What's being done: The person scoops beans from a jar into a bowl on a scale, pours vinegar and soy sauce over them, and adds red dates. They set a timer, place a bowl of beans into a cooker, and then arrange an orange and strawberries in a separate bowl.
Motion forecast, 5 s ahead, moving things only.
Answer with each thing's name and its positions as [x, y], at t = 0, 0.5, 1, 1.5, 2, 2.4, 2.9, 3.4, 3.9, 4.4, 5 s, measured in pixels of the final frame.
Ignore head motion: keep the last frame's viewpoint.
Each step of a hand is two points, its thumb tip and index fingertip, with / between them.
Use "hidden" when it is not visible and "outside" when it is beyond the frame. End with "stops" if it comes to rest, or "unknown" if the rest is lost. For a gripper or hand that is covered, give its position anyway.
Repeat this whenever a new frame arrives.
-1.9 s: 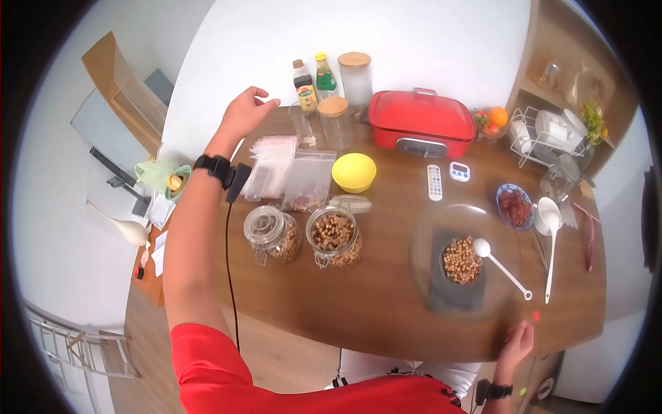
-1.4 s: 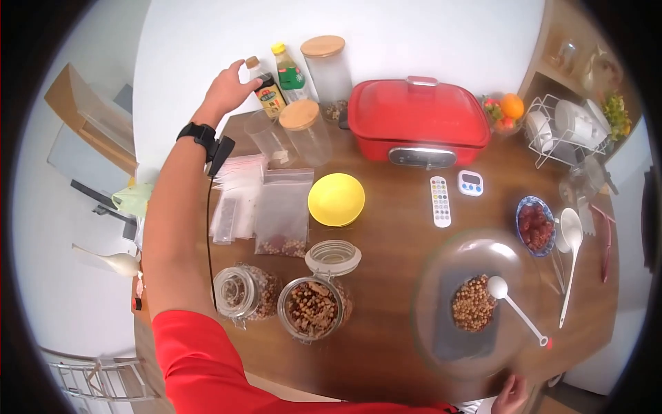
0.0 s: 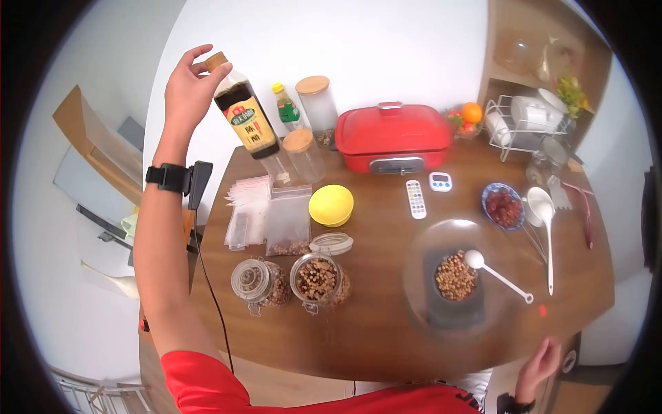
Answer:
dark vinegar bottle with yellow label: [244, 112] [487, 288] [476, 317] [478, 308] [476, 319] [474, 362] [484, 320] [496, 317] [515, 301] [526, 295] [512, 307]
left hand: [229, 65]/[210, 48] [512, 208]/[460, 117] [486, 255]/[489, 234] [482, 249]/[494, 231] [471, 248]/[481, 236] [435, 319]/[480, 264] [487, 280]/[494, 248] [497, 277]/[505, 253] [474, 247]/[474, 228] [440, 233]/[445, 243] [440, 235]/[446, 248]
right hand: [545, 341]/[540, 343] [482, 346]/[516, 290] [479, 363]/[485, 326] [477, 354]/[492, 317] [485, 368]/[483, 330] outside/[490, 375] [476, 376]/[491, 324] [467, 369]/[507, 314] [520, 348]/[534, 307] [548, 326]/[549, 293] [541, 332]/[536, 303]

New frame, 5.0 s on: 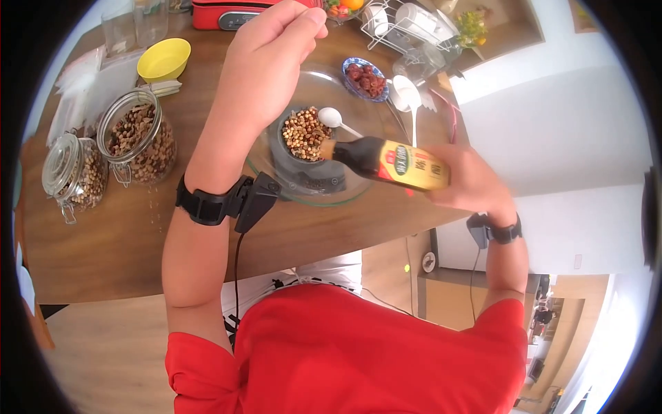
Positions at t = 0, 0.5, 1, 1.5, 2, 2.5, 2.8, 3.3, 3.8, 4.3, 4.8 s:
dark vinegar bottle with yellow label: [390, 162] [409, 133] [357, 139] [381, 144] [359, 143] [169, 222] [118, 238] stops
small white long-handled measuring spoon: [352, 130] [352, 130] [352, 130] [352, 130] [352, 130] [352, 130] [412, 154] [423, 177] [414, 172] [412, 156] [400, 136]
left hand: [318, 16]/[321, 37] [328, 24]/[330, 46] [333, 22]/[335, 43] [327, 18]/[331, 38] [406, 167]/[373, 85] [193, 217]/[140, 183] [127, 227]/[82, 219] [137, 230]/[96, 217] [190, 257]/[193, 264] [226, 116]/[237, 123] [232, 115]/[244, 116]
right hand: [438, 190]/[424, 157] [441, 168]/[440, 138] [402, 181]/[393, 141] [407, 193]/[409, 157] [347, 226]/[382, 159] [389, 186]/[393, 167] [395, 168]/[397, 153] [399, 174]/[395, 166] [389, 179]/[385, 171] [391, 163]/[386, 157] [385, 147]/[379, 141]

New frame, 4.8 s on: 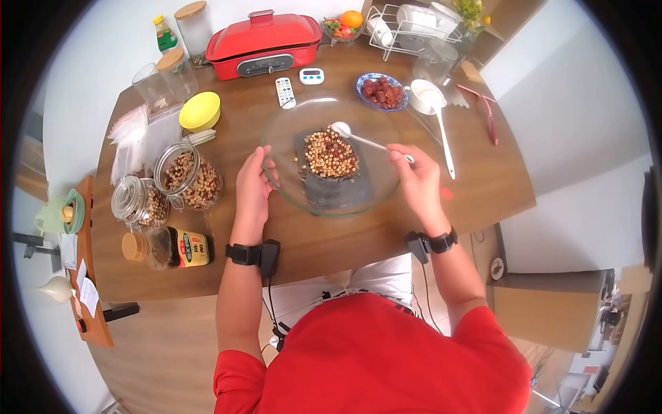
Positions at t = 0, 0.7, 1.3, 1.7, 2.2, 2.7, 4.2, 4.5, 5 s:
small white long-handled measuring spoon: [371, 143] [392, 163] [361, 179] [357, 155] [353, 169] [364, 157] [370, 153] [365, 167] [369, 162]
left hand: [258, 150]/[271, 149] [258, 151]/[269, 150] [257, 150]/[267, 151] [257, 151]/[268, 152] [258, 151]/[268, 151] [259, 151]/[268, 152] [260, 151]/[269, 150] [255, 153]/[265, 154] [243, 246]/[242, 241]
right hand: [394, 154]/[389, 150] [412, 180]/[407, 175] [380, 186]/[373, 181] [374, 166]/[369, 160] [371, 179]/[365, 172] [384, 167]/[378, 162] [388, 164]/[383, 160] [388, 180]/[381, 176] [392, 179]/[387, 172]

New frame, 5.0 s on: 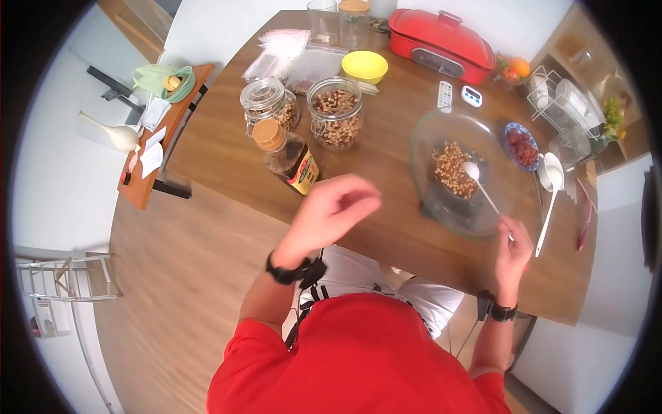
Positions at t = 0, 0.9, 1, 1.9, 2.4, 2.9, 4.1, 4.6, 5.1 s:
dark vinegar bottle with yellow label: [292, 161] [275, 149] [261, 131] outside outside stops
green-labelled sauce bottle with yellow cap: outside outside outside outside outside outside outside [488, 193] [511, 218]
left hand: [370, 199]/[369, 195] [280, 161]/[267, 128] [264, 141]/[253, 102] outside outside outside outside [513, 141]/[520, 137] [524, 188]/[525, 170]
right hand: [504, 224]/[503, 216] [520, 235]/[534, 218] [528, 232]/[541, 216] [567, 196]/[570, 195] [554, 183]/[556, 182] [556, 194]/[558, 192] [526, 158]/[555, 120] [463, 275]/[490, 213] [485, 250]/[528, 217]

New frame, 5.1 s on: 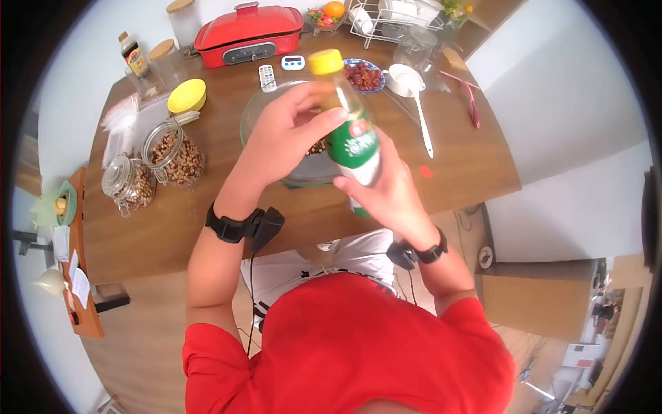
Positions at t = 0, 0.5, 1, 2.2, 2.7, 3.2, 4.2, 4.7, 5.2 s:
green-labelled sauce bottle with yellow cap: [352, 140] [410, 127] [373, 139] [366, 138] [393, 126] [377, 122] [323, 83] [337, 7] outside
left hand: [331, 107]/[331, 92] [239, 144]/[241, 147] [223, 141]/[235, 153] unknown
right hand: [342, 183]/[370, 128] [413, 153]/[414, 121] [393, 168]/[382, 119] [387, 162]/[380, 121] [409, 147]/[409, 113] [393, 145]/[390, 107] [309, 135]/[326, 86] [342, 117]/[357, 77] [421, 135]/[424, 124]

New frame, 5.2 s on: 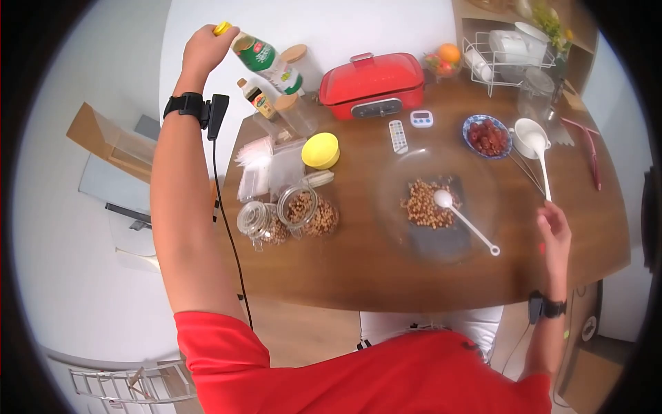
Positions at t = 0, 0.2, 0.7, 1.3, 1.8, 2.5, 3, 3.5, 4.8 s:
dark vinegar bottle with yellow label: [258, 100] [258, 100] [258, 100] [258, 100] [258, 100] [269, 91] [265, 86] stops
green-labelled sauce bottle with yellow cap: [265, 62] [267, 58] [288, 73] [293, 79] [286, 78] stops
small white long-handled measuring spoon: [468, 223] [468, 223] [468, 223] [468, 223] [468, 223] [468, 223] [468, 223] [465, 225] [485, 220]
left hand: [239, 29]/[225, 37] [246, 36]/[232, 38] [268, 60]/[260, 58] [271, 65]/[262, 59] [247, 73]/[229, 77] [256, 69]/[251, 69] [239, 56]/[232, 58] [332, 99]/[329, 92] [370, 186]/[387, 186]
right hand: [539, 218]/[544, 202] [542, 218]/[546, 207] [533, 200]/[537, 193] [527, 196]/[531, 190] [526, 189]/[529, 190] [519, 195]/[522, 195] [502, 231]/[512, 213] [484, 258]/[481, 242] [503, 245]/[499, 236]

